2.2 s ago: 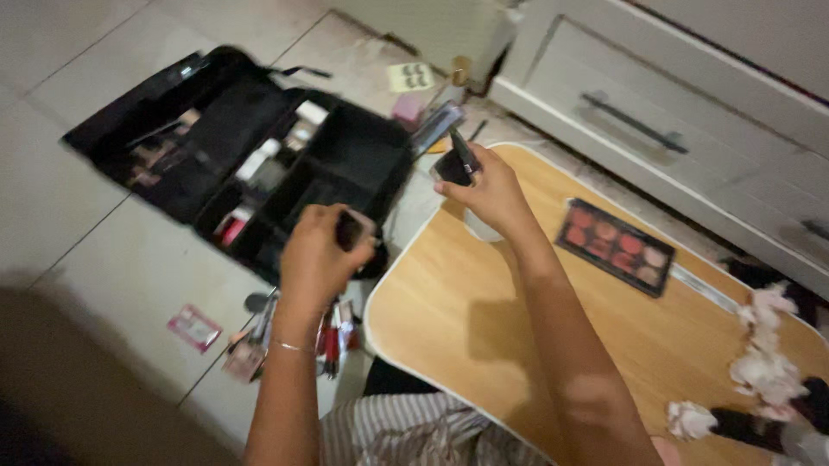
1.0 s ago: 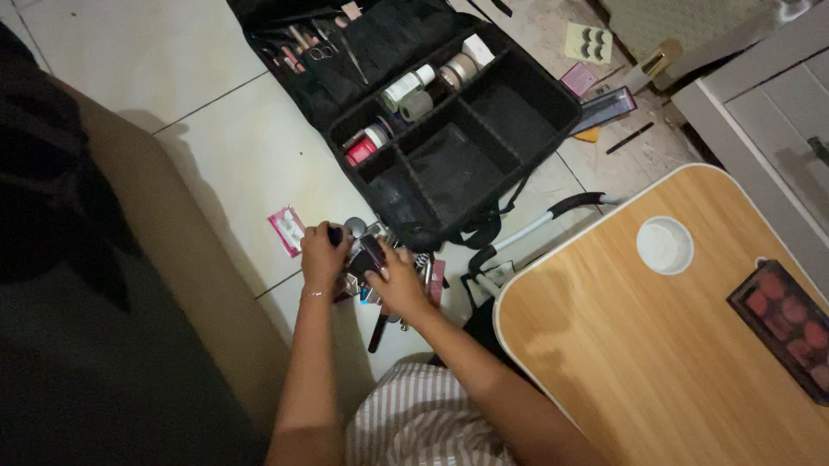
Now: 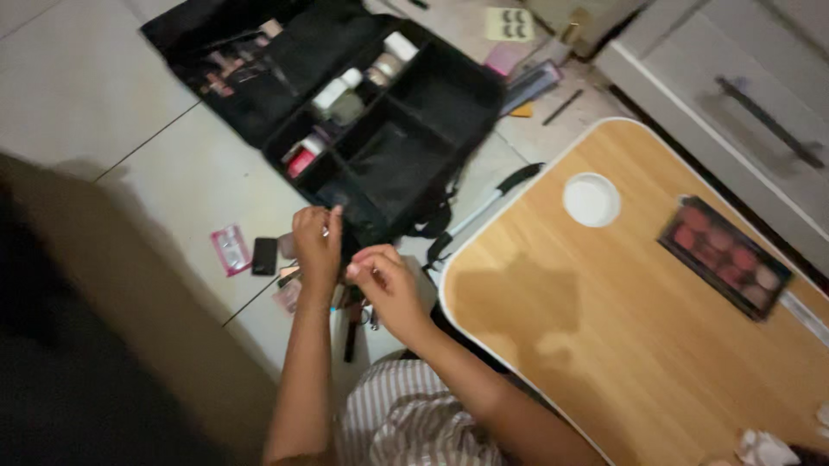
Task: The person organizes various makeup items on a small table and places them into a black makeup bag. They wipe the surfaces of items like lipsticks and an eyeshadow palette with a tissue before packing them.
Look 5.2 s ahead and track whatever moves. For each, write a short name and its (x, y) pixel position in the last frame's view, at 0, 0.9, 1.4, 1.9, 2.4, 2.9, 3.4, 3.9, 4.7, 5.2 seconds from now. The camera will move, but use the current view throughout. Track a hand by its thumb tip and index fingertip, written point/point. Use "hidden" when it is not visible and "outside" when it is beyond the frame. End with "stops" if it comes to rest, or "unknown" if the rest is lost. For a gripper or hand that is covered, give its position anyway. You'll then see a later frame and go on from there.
eyeshadow palette: (724, 256) (704, 233) (406, 200) (299, 265) (296, 265) (263, 242) stops
black makeup bag: (330, 110) (330, 110) (330, 110) (330, 110) (330, 110) (330, 110) (330, 110) (330, 110) (333, 92) (338, 104)
bunch of lipsticks and gloss tubes: (356, 308) (356, 308) (356, 308) (356, 308) (356, 308) (356, 308) (369, 264) (352, 263) (359, 276) (359, 276)
black and red lip crayon: (351, 337) (351, 337) (351, 337) (351, 337) (351, 337) (351, 337) (340, 324) (328, 311) (264, 317) (264, 317)
left hand: (337, 211)/(330, 224) (593, 216)/(594, 199) (367, 200)/(357, 173) (258, 257)/(262, 253) (269, 259)/(259, 257) (322, 240)/(319, 240) (403, 274)/(400, 256) (393, 291)/(394, 269) (434, 186)/(425, 182) (431, 202)/(416, 205)
right hand: (355, 273)/(357, 276) (688, 273)/(755, 221) (440, 250)/(451, 168) (409, 207)/(413, 159) (396, 198)/(396, 167) (411, 180)/(403, 172) (419, 186)/(410, 171) (413, 190)/(404, 175) (449, 152)/(447, 141) (444, 134)/(438, 124)

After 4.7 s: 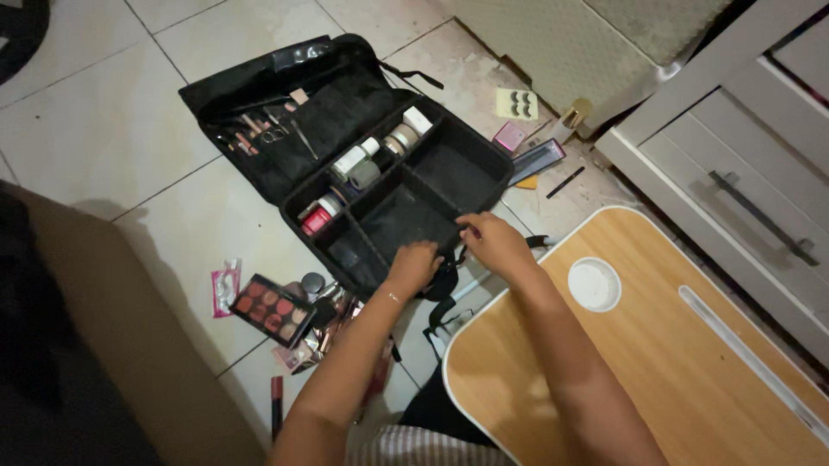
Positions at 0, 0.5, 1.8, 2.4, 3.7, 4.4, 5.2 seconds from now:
clear bottle with white cap: (355, 158) (355, 158) (374, 167) (370, 168) (483, 187) (661, 231) (662, 228)
frosted bottle with black cap: (364, 175) (364, 175) (364, 175) (364, 175) (364, 175) (373, 167) (462, 186)
left hand: (443, 260)/(434, 255) (441, 279)/(425, 280) (382, 175)/(358, 159) (364, 167)/(356, 163) (482, 189)/(478, 166) (376, 179)/(368, 157) (460, 185)/(451, 163)
right hand: (463, 235)/(460, 223) (457, 216)/(452, 205) (456, 214)/(450, 203) (453, 212)/(445, 201) (474, 190)/(481, 168) (660, 209)/(679, 206) (658, 246)/(668, 236)

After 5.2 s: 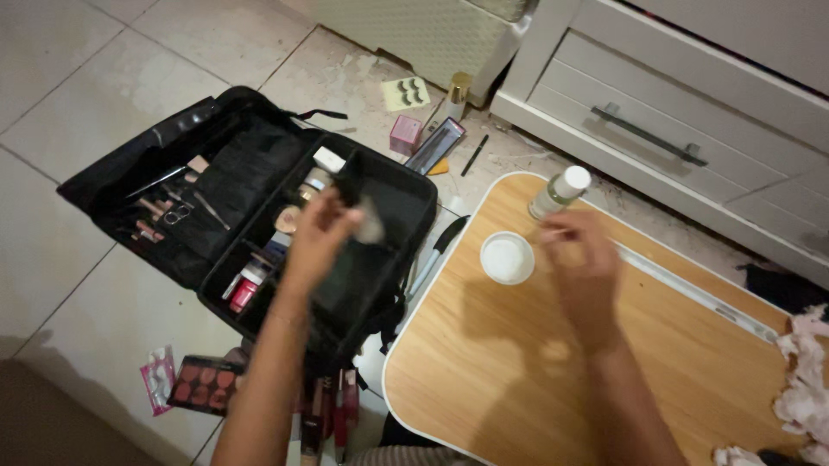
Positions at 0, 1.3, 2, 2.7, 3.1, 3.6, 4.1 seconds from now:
frosted bottle with black cap: (360, 216) (579, 244) (582, 238) stops
round clear powder jar: (288, 220) (289, 221) (278, 203) (609, 312) (625, 283) (594, 275) (595, 276)
left hand: (355, 219)/(341, 197) (296, 233)/(291, 210) (293, 217)/(271, 192) (605, 339)/(608, 261) (346, 234)/(342, 227) (276, 253)/(284, 239) (285, 243)/(274, 223)
right hand: (544, 231)/(550, 219) (567, 258)/(604, 225) (596, 257)/(631, 227) (568, 327)/(613, 281) (588, 290)/(643, 256) (592, 293)/(662, 265) (596, 293)/(663, 264)

